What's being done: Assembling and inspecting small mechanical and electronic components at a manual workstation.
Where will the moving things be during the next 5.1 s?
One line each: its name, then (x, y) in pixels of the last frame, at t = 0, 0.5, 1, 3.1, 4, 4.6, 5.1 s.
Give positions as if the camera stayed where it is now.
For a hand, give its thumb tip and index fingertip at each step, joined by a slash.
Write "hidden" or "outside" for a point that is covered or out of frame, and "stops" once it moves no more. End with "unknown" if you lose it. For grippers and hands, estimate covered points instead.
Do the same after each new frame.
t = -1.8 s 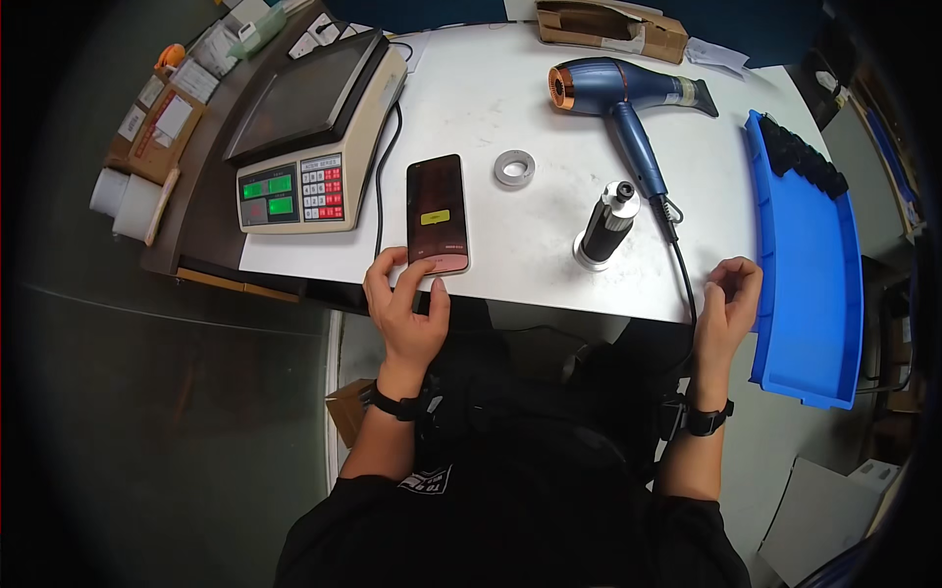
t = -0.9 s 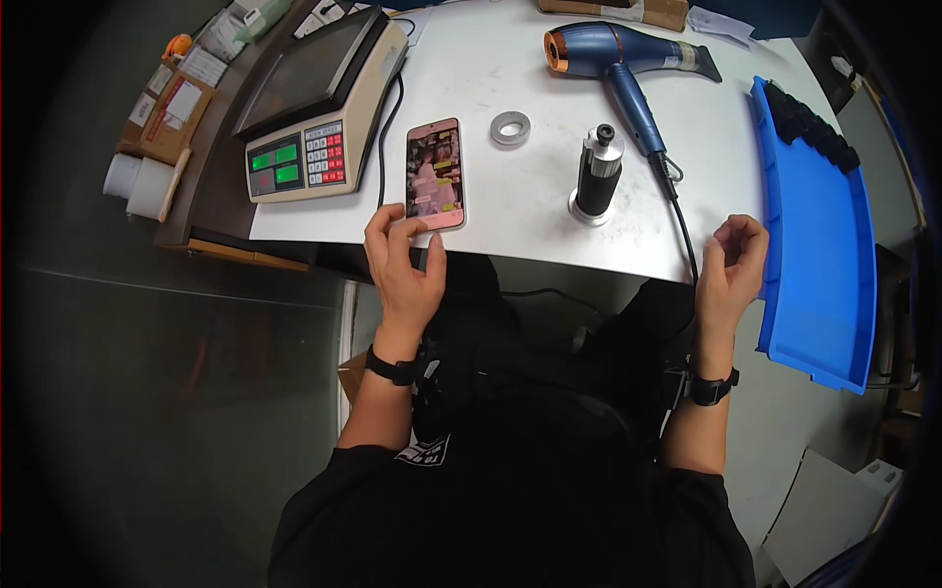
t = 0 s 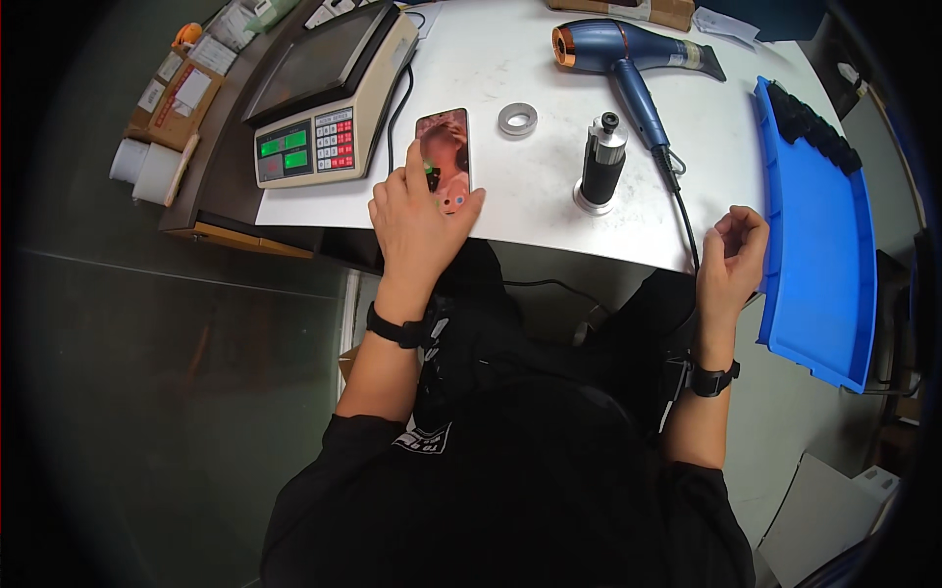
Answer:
smartphone: (445, 159) (445, 142) (442, 154) (216, 167) hidden hidden hidden
left hand: (465, 194)/(419, 144) (456, 153)/(412, 105) (448, 187)/(408, 130) (284, 142)/(255, 119) (592, 212)/(579, 182) stops
right hand: (717, 230)/(730, 210) (716, 228)/(730, 207) (715, 228)/(728, 208) (771, 282)/(773, 260) (829, 232)/(829, 226) (802, 135)/(809, 136) (794, 129)/(804, 138)

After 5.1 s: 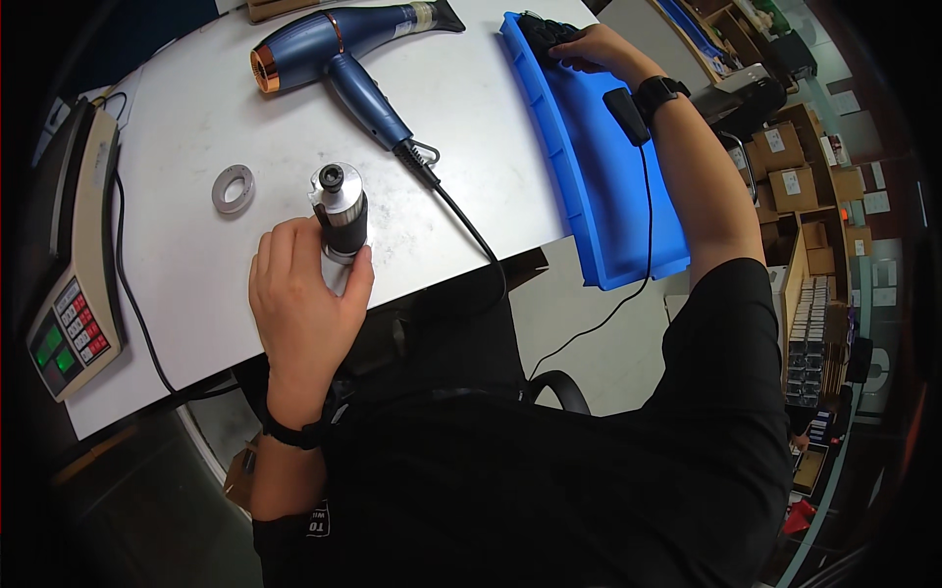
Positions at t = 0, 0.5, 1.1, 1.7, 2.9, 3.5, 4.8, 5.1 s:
black curved slotted plastic part: hidden hidden (570, 46) (604, 61) (385, 366) (404, 370) (410, 350) (404, 352)
right hand: (552, 51)/(565, 55) (552, 50)/(564, 56) (560, 49)/(576, 58) (598, 79)/(596, 78) (388, 399)/(367, 360) (400, 401)/(377, 342) (403, 379)/(387, 326) (397, 384)/(380, 344)

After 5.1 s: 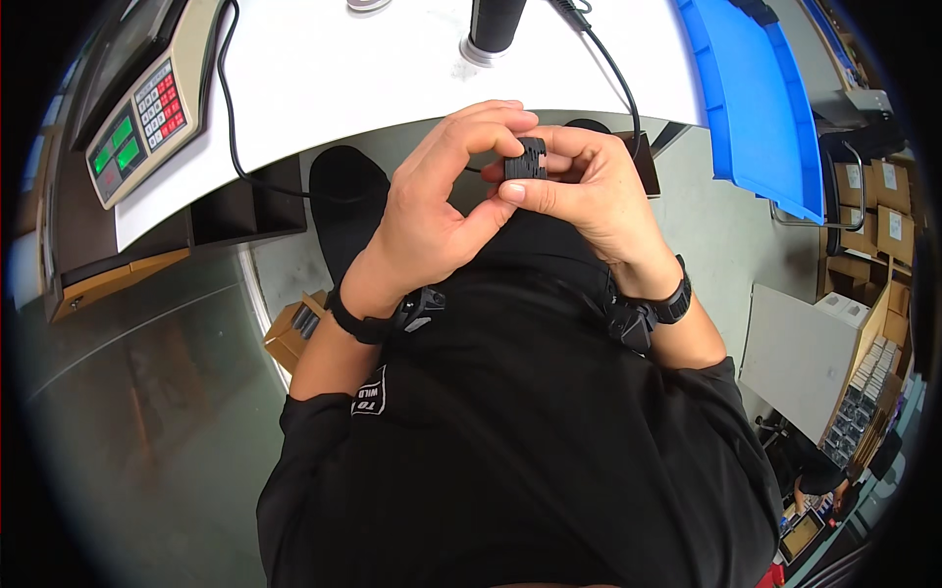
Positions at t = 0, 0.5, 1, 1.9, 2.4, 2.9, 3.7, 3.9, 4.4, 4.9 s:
black curved slotted plastic part: (525, 159) (521, 158) (519, 158) (515, 162) (514, 177) (516, 176) (510, 174) (508, 177) (504, 183) (511, 167)
left hand: (512, 187)/(515, 149) (514, 187)/(515, 150) (510, 190)/(514, 155) (492, 185)/(508, 135) (498, 176)/(504, 152) (500, 171)/(505, 154) (494, 163)/(501, 148) stops
right hand: (507, 192)/(498, 153) (503, 188)/(492, 157) (502, 189)/(487, 165) (503, 194)/(497, 150) (502, 209)/(505, 162) (500, 210)/(503, 163) (494, 210)/(490, 173) (495, 213)/(490, 174) (495, 218)/(490, 177) (496, 201)/(485, 163)

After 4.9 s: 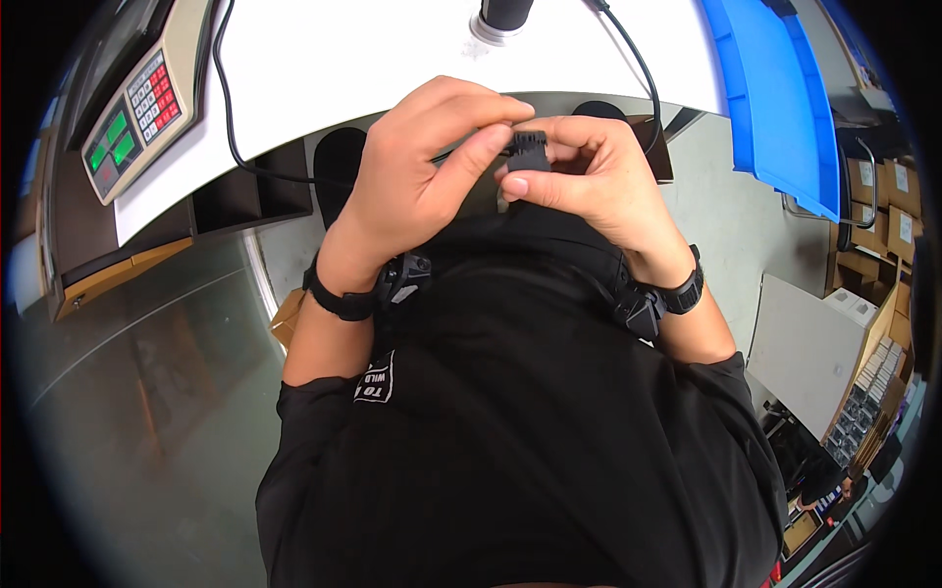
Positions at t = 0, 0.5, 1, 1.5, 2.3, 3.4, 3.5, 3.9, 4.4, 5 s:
black curved slotted plastic part: (527, 151) (538, 142) (536, 149) (535, 151) (524, 165) (527, 172) (527, 172) (529, 157) (542, 149) (542, 150)
left hand: (506, 149)/(517, 128) (520, 176)/(530, 135) (527, 174)/(530, 113) (522, 177)/(537, 122) (507, 161)/(514, 135) (525, 158)/(527, 145) (527, 158)/(527, 146) (516, 160)/(528, 136) (529, 175)/(547, 137) (531, 175)/(531, 112)
right hand: (511, 187)/(499, 146) (523, 171)/(504, 131) (521, 181)/(499, 138) (520, 181)/(499, 135) (509, 200)/(511, 139) (508, 204)/(526, 167) (508, 206)/(522, 170) (514, 194)/(508, 149) (524, 180)/(507, 141) (527, 184)/(505, 132)

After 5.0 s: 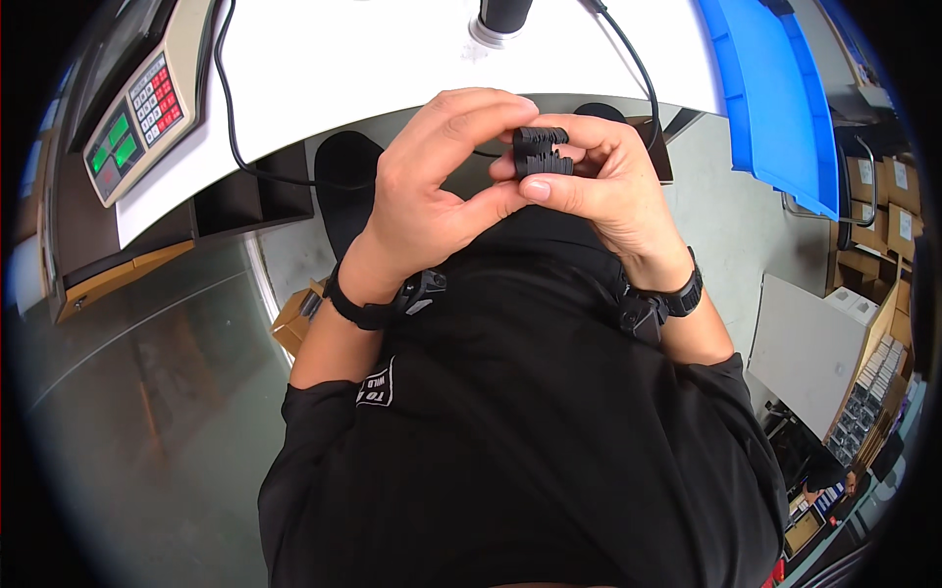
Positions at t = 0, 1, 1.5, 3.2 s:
black and silver cylindrical fixture: (505, 13) (505, 13) (505, 13) outside
black curved slotted plastic part: (540, 151) (539, 146) (634, 49) outside
left hand: (530, 177)/(529, 114) (543, 184)/(529, 111) (537, 11)/outside (544, 16)/outside
right hand: (526, 186)/(504, 134) (532, 173)/(501, 142) (606, 94)/(593, 20) outside

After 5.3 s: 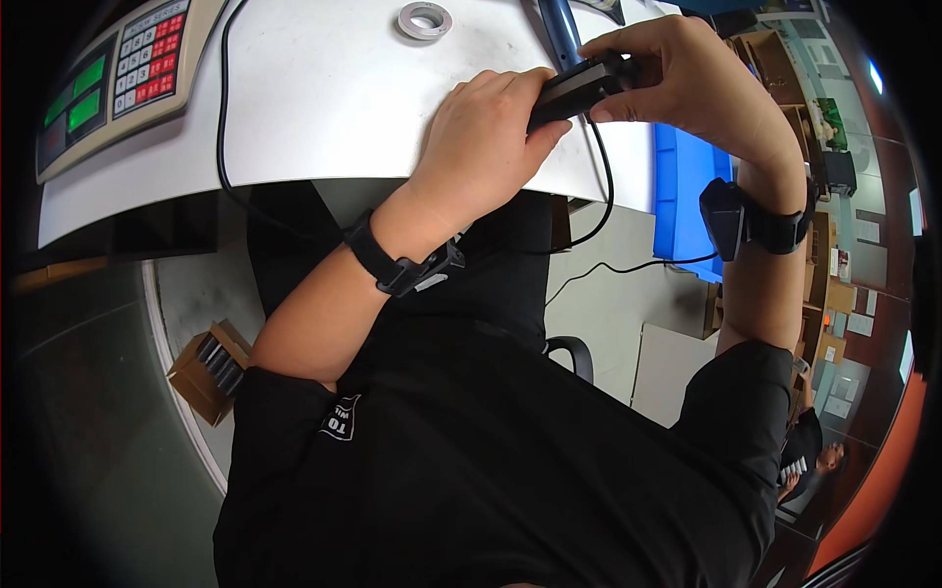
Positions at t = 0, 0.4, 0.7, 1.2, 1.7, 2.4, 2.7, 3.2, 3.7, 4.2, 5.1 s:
black and silver cylindrical fixture: (565, 97) (567, 96) (565, 94) (569, 94) (568, 97) (564, 94) (565, 95) (560, 93) (547, 86) outside hidden
left hand: (558, 126)/(549, 89) (559, 125)/(548, 86) (558, 124)/(547, 84) (563, 125)/(556, 74) (556, 127)/(548, 75) (535, 124)/(543, 71) (514, 119)/(536, 71) (516, 121)/(532, 78) (517, 125)/(507, 96) (480, 26)/(430, 6) unknown
right hand: (620, 115)/(604, 66) (598, 106)/(612, 78) (607, 115)/(605, 73) (617, 99)/(606, 50) (606, 133)/(607, 74) (610, 102)/(614, 51) (614, 114)/(620, 64) (614, 89)/(617, 40) (644, 111)/(645, 93) (620, 130)/(615, 120) (613, 129)/(610, 119)

